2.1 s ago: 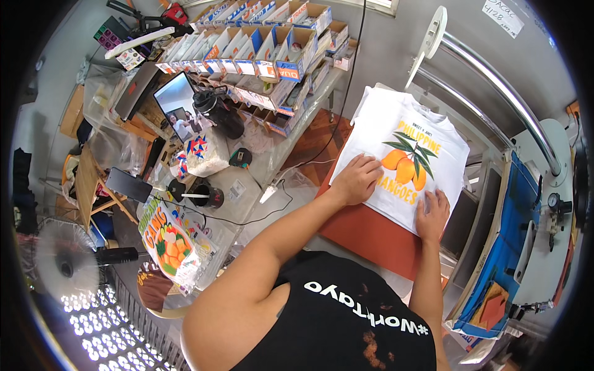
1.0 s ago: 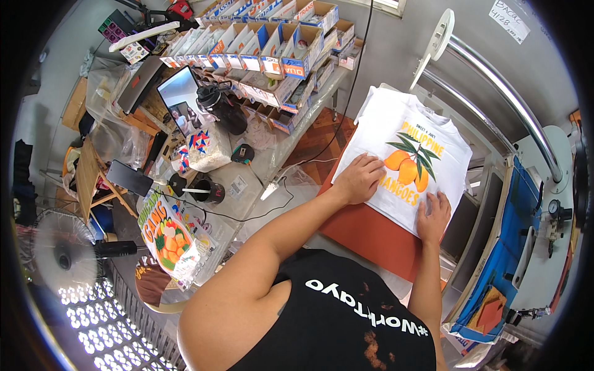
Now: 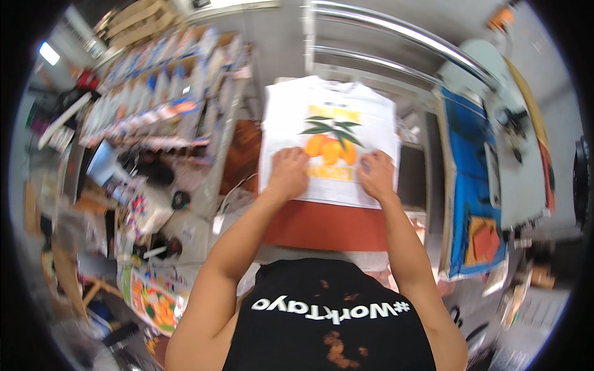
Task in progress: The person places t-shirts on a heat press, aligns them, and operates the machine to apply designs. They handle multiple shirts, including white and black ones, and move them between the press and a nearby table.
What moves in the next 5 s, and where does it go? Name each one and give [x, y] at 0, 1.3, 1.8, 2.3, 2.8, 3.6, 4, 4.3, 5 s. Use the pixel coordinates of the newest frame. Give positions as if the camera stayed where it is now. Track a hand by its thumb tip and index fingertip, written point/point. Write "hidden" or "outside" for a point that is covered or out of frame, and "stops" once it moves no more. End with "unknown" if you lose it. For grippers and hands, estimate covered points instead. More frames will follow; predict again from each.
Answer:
left hand: [302, 168]/[306, 159] [297, 175]/[300, 170] [299, 175]/[300, 171] [127, 193]/[127, 187] [136, 185]/[136, 177] [297, 185]/[300, 173] [299, 183]/[304, 169] stops

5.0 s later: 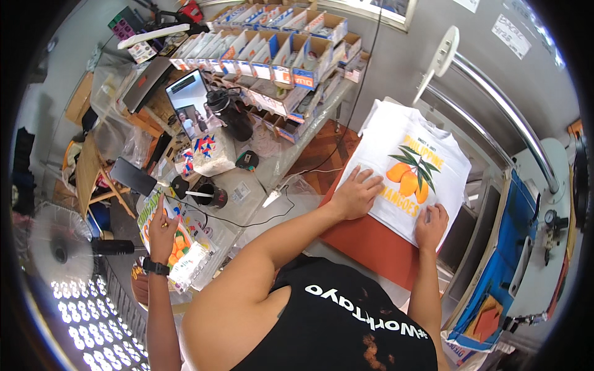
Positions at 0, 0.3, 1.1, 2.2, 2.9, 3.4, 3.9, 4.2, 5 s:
heat press head with blue platen: [514, 252] [514, 252] [514, 252] [514, 252] [518, 259] [518, 263] stops
left hand: [372, 197]/[381, 185] [372, 196]/[380, 185] [371, 197]/[380, 186] [370, 193]/[379, 183] [192, 151]/[190, 140] [184, 145]/[184, 142] [316, 174]/[320, 169] [371, 185]/[378, 183] [366, 188]/[376, 185]
right hand: [424, 212]/[429, 208] [424, 210]/[429, 207] [424, 211]/[429, 207] [422, 209]/[426, 205] [515, 314]/[514, 318] [508, 306]/[512, 316] [458, 252]/[463, 251] [422, 214]/[426, 210] [417, 214]/[422, 208]

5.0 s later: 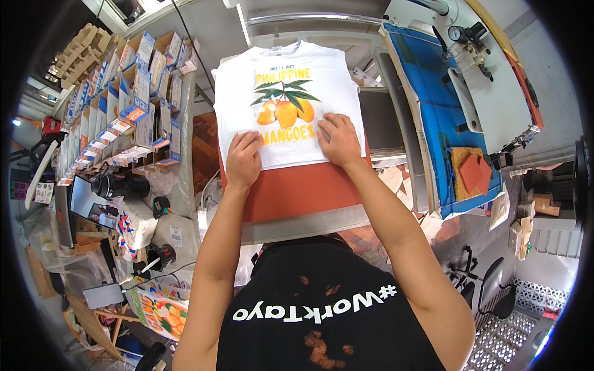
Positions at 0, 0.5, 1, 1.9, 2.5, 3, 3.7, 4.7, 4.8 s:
heat press head with blue platen: [460, 104] [460, 104] [457, 101] [339, 120] [269, 124] [259, 128] [276, 115] [285, 113] [287, 112]
left hand: [254, 148]/[261, 139] [253, 149]/[261, 141] [252, 148]/[259, 139] [171, 200]/[170, 193] [218, 234]/[218, 228] [136, 224]/[133, 220] [118, 207]/[115, 202] [101, 207]/[100, 209] [115, 209]/[112, 210]
right hand: [321, 132]/[321, 123] [385, 117]/[389, 106] [496, 147]/[493, 154] [360, 181]/[440, 142] [302, 189]/[371, 142] [327, 193]/[327, 183] [333, 177]/[337, 173] [341, 177]/[348, 171] [347, 179]/[353, 173]

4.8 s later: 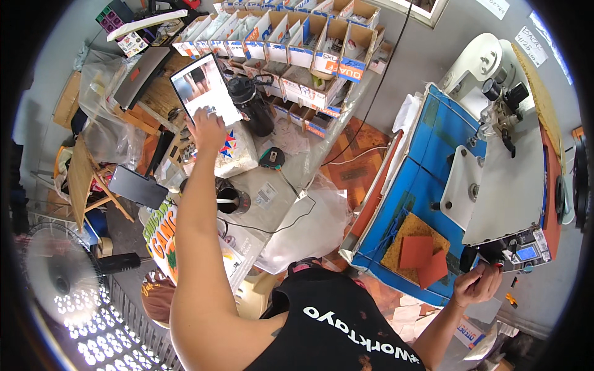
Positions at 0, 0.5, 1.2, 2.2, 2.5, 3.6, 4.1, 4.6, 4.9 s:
black Petsa de Peligro t-shirt: hidden hidden outside outside outside outside outside [365, 335] [435, 344]
translucent transfer film: hidden hidden outside outside outside [296, 293] hidden hidden hidden
left hand: [219, 117]/[213, 114] [259, 205]/[256, 206] outside outside outside outside outside [317, 368]/[313, 365] [383, 354]/[390, 351]
right hand: [485, 266]/[484, 263] [478, 258]/[476, 260] [310, 348]/[302, 341] outside outside [354, 294]/[352, 291] [301, 315]/[287, 301] [422, 320]/[419, 316] [475, 341]/[477, 337]

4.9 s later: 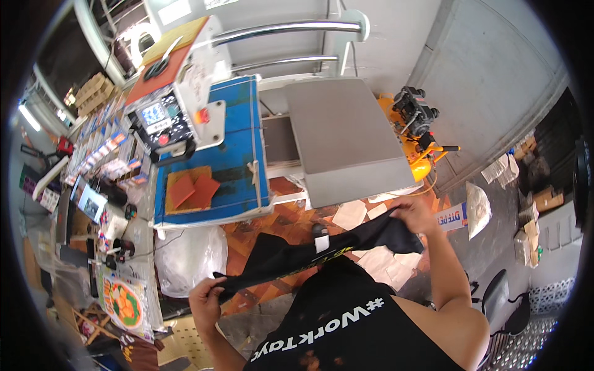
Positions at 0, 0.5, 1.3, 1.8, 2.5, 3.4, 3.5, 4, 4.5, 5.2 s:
white t-shirt with mango design: [258, 93] [258, 93] [258, 93] [258, 93] [258, 93] [258, 93] [258, 93] [258, 93] [200, 132] [154, 188]
heat press head with blue platen: [195, 125] [195, 125] [195, 125] [195, 125] [192, 127] [293, 107] [310, 97] [342, 102] [302, 104] [302, 104]
black Petsa de Peligro t-shirt: [311, 255] [346, 137] [339, 142] [283, 122] stops
left hand: [218, 287]/[222, 280] [265, 73]/[260, 76] [310, 107]/[300, 96] [342, 176]/[332, 155] [189, 163]/[171, 154] [234, 255]/[231, 242] [212, 278]/[210, 270] [155, 190]/[154, 190] [166, 174]/[166, 177] [121, 255]/[124, 250]
right hand: [393, 214]/[390, 209] [399, 72]/[399, 73] [344, 99]/[349, 89] [387, 161]/[394, 146] [369, 178]/[374, 159] [315, 96]/[352, 76] [343, 87]/[376, 81] [403, 85]/[418, 89] [280, 137]/[283, 128] [173, 124]/[174, 118]

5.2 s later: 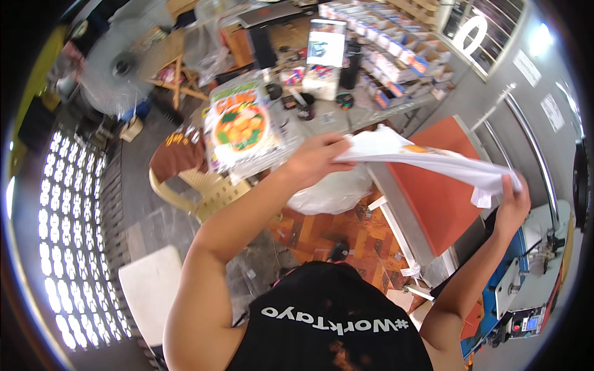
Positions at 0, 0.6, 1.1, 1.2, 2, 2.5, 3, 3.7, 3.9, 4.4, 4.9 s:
white t-shirt with mango design: [427, 158] [111, 315] [147, 322] [148, 322] [132, 222] [132, 222] [132, 222] hidden hidden hidden hidden
Sinigang Gang transfer sheet: [239, 122] [239, 122] [239, 122] [239, 122] [233, 118] [212, 93] [233, 119] stops
plain white t-shirt: hidden hidden hidden hidden hidden [233, 110] [258, 160] [326, 279] [333, 294] [354, 305] [374, 263]
beige paper sheet: hidden hidden hidden hidden hidden hidden hidden hidden [356, 345] outside hidden
left hand: [345, 142]/[349, 143] [146, 340]/[145, 337] [190, 316]/[183, 316] [188, 316]/[181, 316] [244, 142]/[241, 135] [195, 116]/[199, 105] [255, 162]/[263, 166] [322, 275]/[331, 271] [331, 288]/[339, 281] [346, 313]/[348, 308] [372, 242]/[384, 238]
right hand: [500, 177]/[501, 171] [163, 254]/[157, 254] [250, 246]/[247, 241] [252, 218]/[252, 213] [264, 121]/[267, 129] [252, 122]/[259, 122] [279, 177]/[286, 173] [329, 303]/[334, 299] [340, 342]/[340, 341] [336, 313]/[354, 304] [383, 293]/[386, 287]

